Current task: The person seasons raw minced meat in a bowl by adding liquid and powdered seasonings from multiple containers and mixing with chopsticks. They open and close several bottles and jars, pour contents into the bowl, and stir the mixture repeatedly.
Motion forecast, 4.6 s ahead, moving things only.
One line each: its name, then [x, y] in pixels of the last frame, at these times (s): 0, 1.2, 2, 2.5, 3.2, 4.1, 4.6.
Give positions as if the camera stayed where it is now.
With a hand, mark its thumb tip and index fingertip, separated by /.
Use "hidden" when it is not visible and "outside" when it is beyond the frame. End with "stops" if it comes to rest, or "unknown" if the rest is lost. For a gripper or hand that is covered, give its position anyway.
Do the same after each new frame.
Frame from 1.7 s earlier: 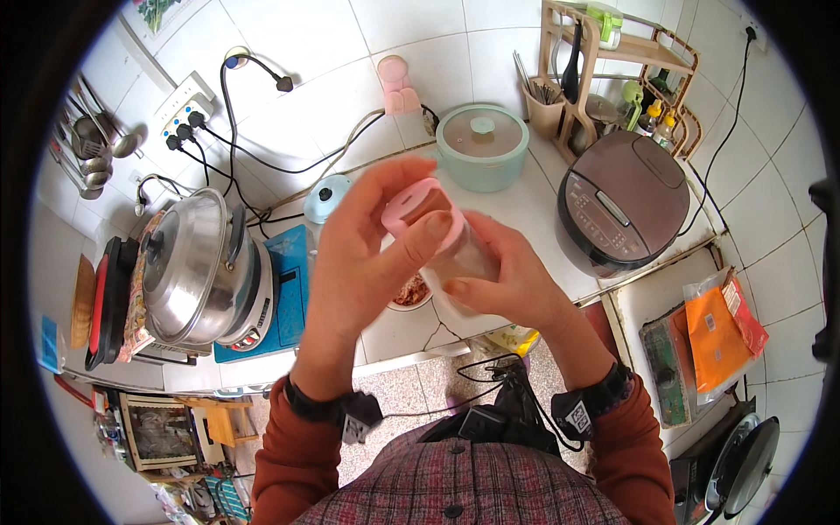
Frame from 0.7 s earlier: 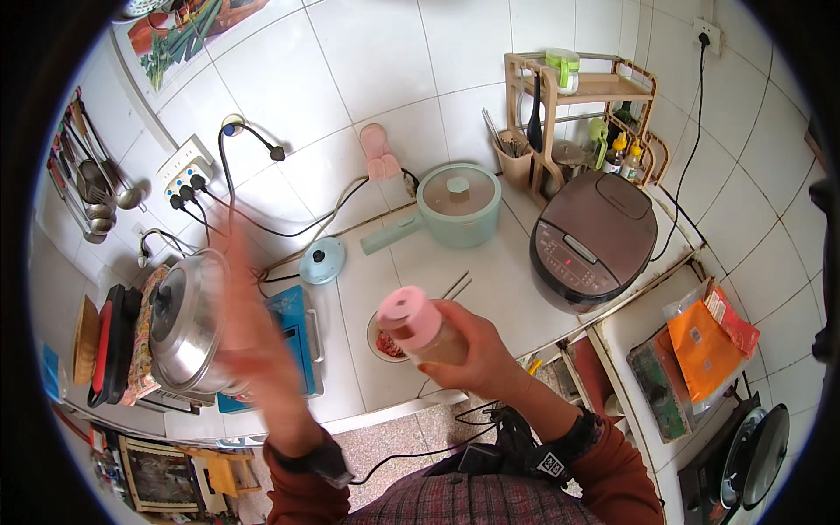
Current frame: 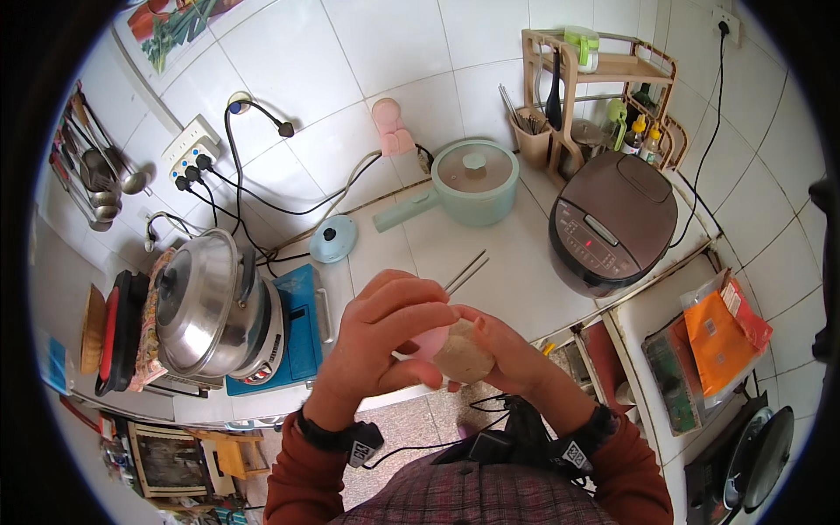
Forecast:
clear seasoning jar with pink lid: [450, 349] [441, 309] [431, 321] [427, 332] [502, 331] [702, 171] [700, 152]
left hand: [440, 335]/[440, 313] [402, 285]/[403, 279] [409, 330]/[409, 276] [417, 366]/[395, 257] [475, 332]/[455, 205] [686, 184]/[660, 134] [687, 166]/[666, 127]
right hand: [467, 325]/[432, 315] [445, 338]/[452, 289] [452, 326]/[438, 297] [466, 310]/[424, 313] [535, 344]/[480, 316] [708, 199]/[654, 183] [690, 199]/[669, 165]

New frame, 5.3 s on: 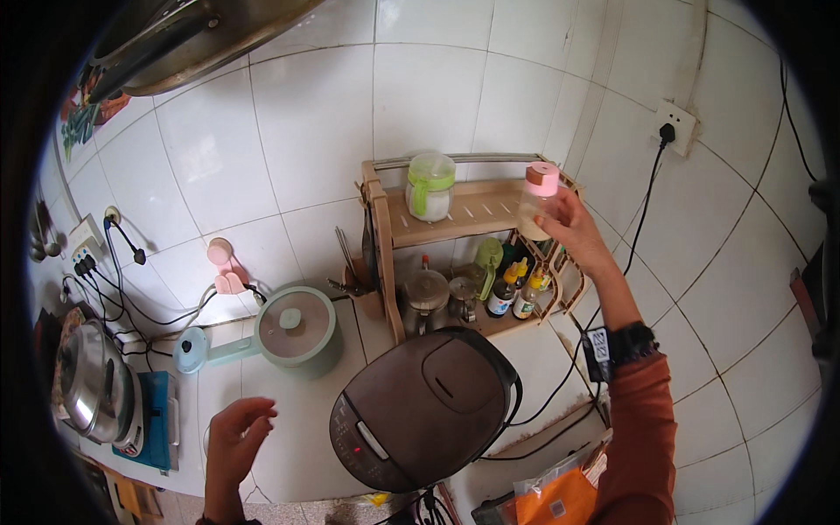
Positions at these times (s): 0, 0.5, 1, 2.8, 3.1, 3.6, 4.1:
clear seasoning jar with pink lid: [538, 202] [474, 187] [475, 189] [475, 189] [475, 189] hidden hidden
yellow-topped squeeze bottle of pale liquid with green label: [528, 297] [528, 297] [528, 297] [386, 477] [275, 514] [248, 498] [270, 468]
tiny translucent nozzle cap: hidden hidden hidden [354, 446] [222, 491] [187, 476] [176, 485]
left hand: [266, 423]/[269, 404] [249, 446]/[252, 436] [254, 441]/[258, 436] [275, 481]/[277, 451] [226, 503]/[230, 484] [181, 473]/[189, 473] [173, 485]/[176, 482]
right hand: [536, 219]/[542, 193] [476, 200]/[484, 177] [555, 247]/[553, 246] [387, 511]/[381, 445] outside/[289, 496] [250, 523]/[242, 483] [276, 488]/[273, 454]

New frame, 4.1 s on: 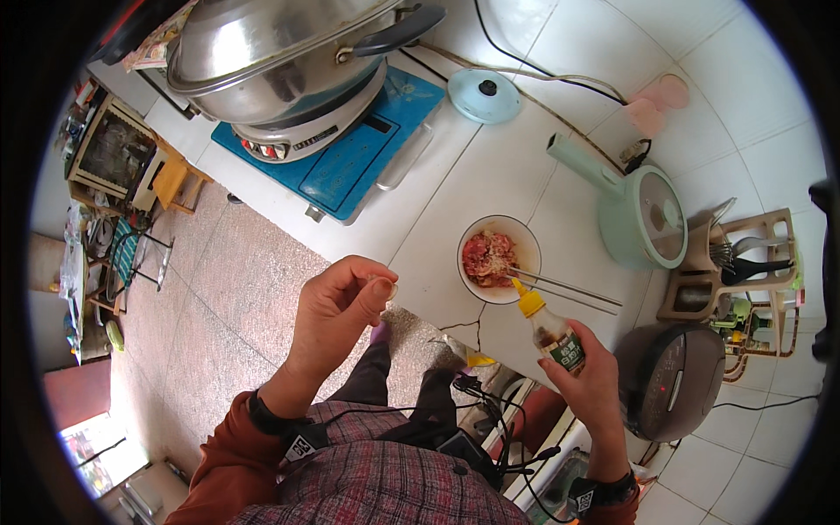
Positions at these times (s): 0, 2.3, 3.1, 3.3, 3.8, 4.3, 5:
yellow-topped squeeze bottle of pale liquid with green label: [554, 336] [560, 313] [559, 322] [562, 321] [553, 317] [566, 356] [639, 506]
tiny translucent nozzle cap: [392, 289] hidden hidden hidden hidden hidden [626, 453]
right hand: [546, 364]/[570, 323] [560, 343]/[582, 302] [553, 348]/[577, 312] [554, 346]/[578, 311] [551, 341]/[576, 304] [549, 384]/[574, 336] [581, 496]/[594, 437]

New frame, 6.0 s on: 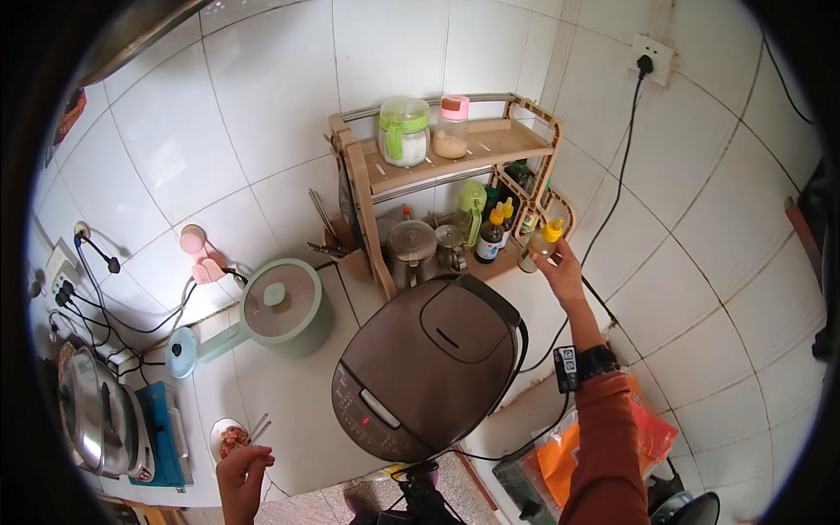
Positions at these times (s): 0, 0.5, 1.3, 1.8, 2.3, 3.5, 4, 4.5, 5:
yellow-topped squeeze bottle of pale liquid with green label: [541, 247] [522, 242] [523, 233] stops
yellow-topped dark sauce bottle with blue-white label: [490, 238] [490, 238] [490, 238] [486, 243] [485, 241] [598, 302] [214, 523] [180, 510] [231, 490]
tiny translucent nozzle cap: hidden hidden hidden hidden hidden [654, 186] [226, 486] [192, 480] hidden
left hand: [258, 456]/[265, 452] [269, 465]/[268, 467] [288, 466]/[288, 467] [293, 461]/[294, 462] [292, 457]/[299, 454] [286, 446]/[296, 442] [224, 499]/[241, 477] [193, 484]/[198, 477] [187, 494]/[190, 497]
right hand: [533, 255]/[546, 236] [511, 249]/[531, 237] [485, 249]/[502, 232] [478, 255]/[492, 233] [482, 248]/[493, 233] [676, 305]/[597, 252] outside/[286, 489] [254, 524]/[241, 480] [268, 489]/[275, 463]

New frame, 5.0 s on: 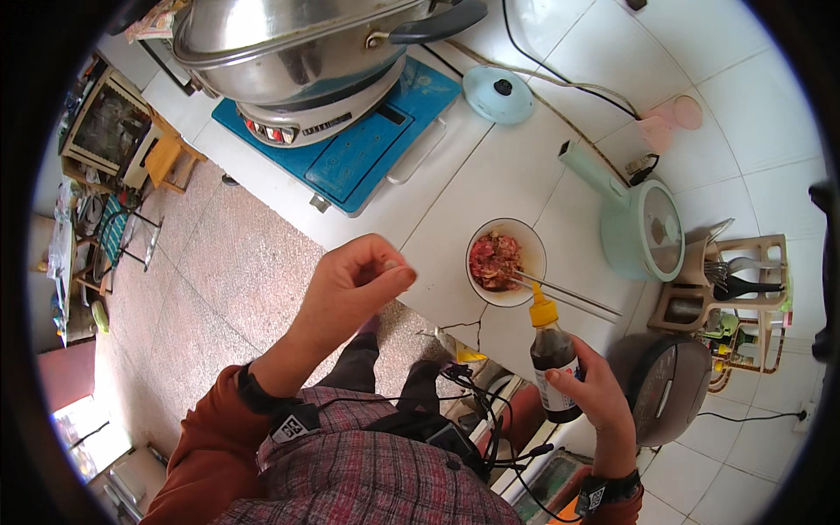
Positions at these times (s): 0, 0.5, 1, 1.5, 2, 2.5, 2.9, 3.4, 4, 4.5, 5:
yellow-topped dark sauce bottle with blue-white label: [555, 366] [546, 351] [551, 347] [555, 340] [553, 344] [554, 331] [553, 339] [546, 369] [611, 454] [738, 450] [694, 343]
left hand: [411, 273]/[403, 276] [375, 273]/[372, 275] [375, 274]/[370, 280] [371, 273]/[367, 281] [368, 275]/[364, 282] [365, 274]/[361, 283] [376, 275]/[375, 281] [548, 348]/[554, 331] [618, 442]/[655, 430] [631, 385]/[638, 384] [543, 356]/[541, 351]
right hand: [548, 373]/[550, 339] [538, 353]/[540, 337] [543, 345]/[543, 337] [546, 337]/[549, 332] [544, 346]/[547, 334] [543, 330]/[550, 323] [545, 349]/[555, 311] [522, 395]/[546, 342] [576, 473]/[598, 415] [735, 456]/[746, 438] [684, 346]/[694, 343]

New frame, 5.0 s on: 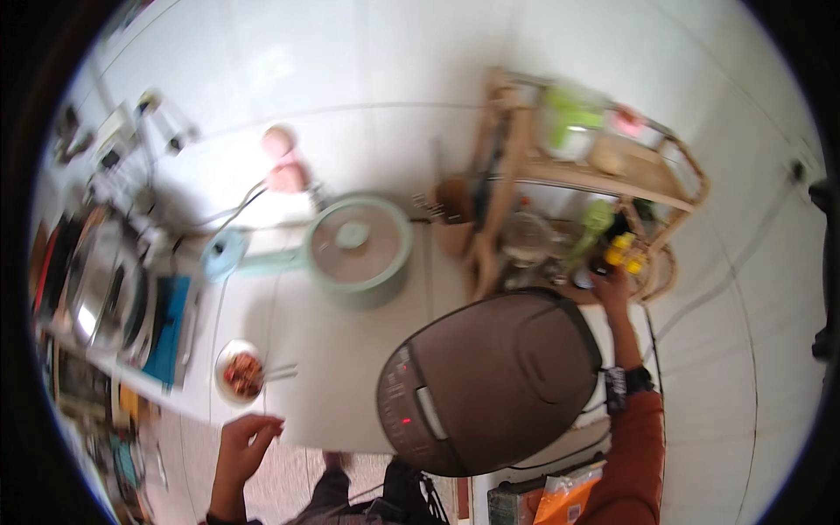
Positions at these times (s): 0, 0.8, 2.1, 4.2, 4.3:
large bottle of amber liquid with red flip cap: hidden hidden [283, 364] [222, 500] [223, 498]
left hand: [273, 427]/[279, 423] [255, 448]/[266, 444] [245, 512]/[246, 507] [180, 487]/[193, 469] [181, 487]/[194, 469]
right hand: [591, 278]/[602, 264] [734, 364]/[734, 316] [272, 365]/[286, 345] outside/[248, 472] outside/[250, 471]

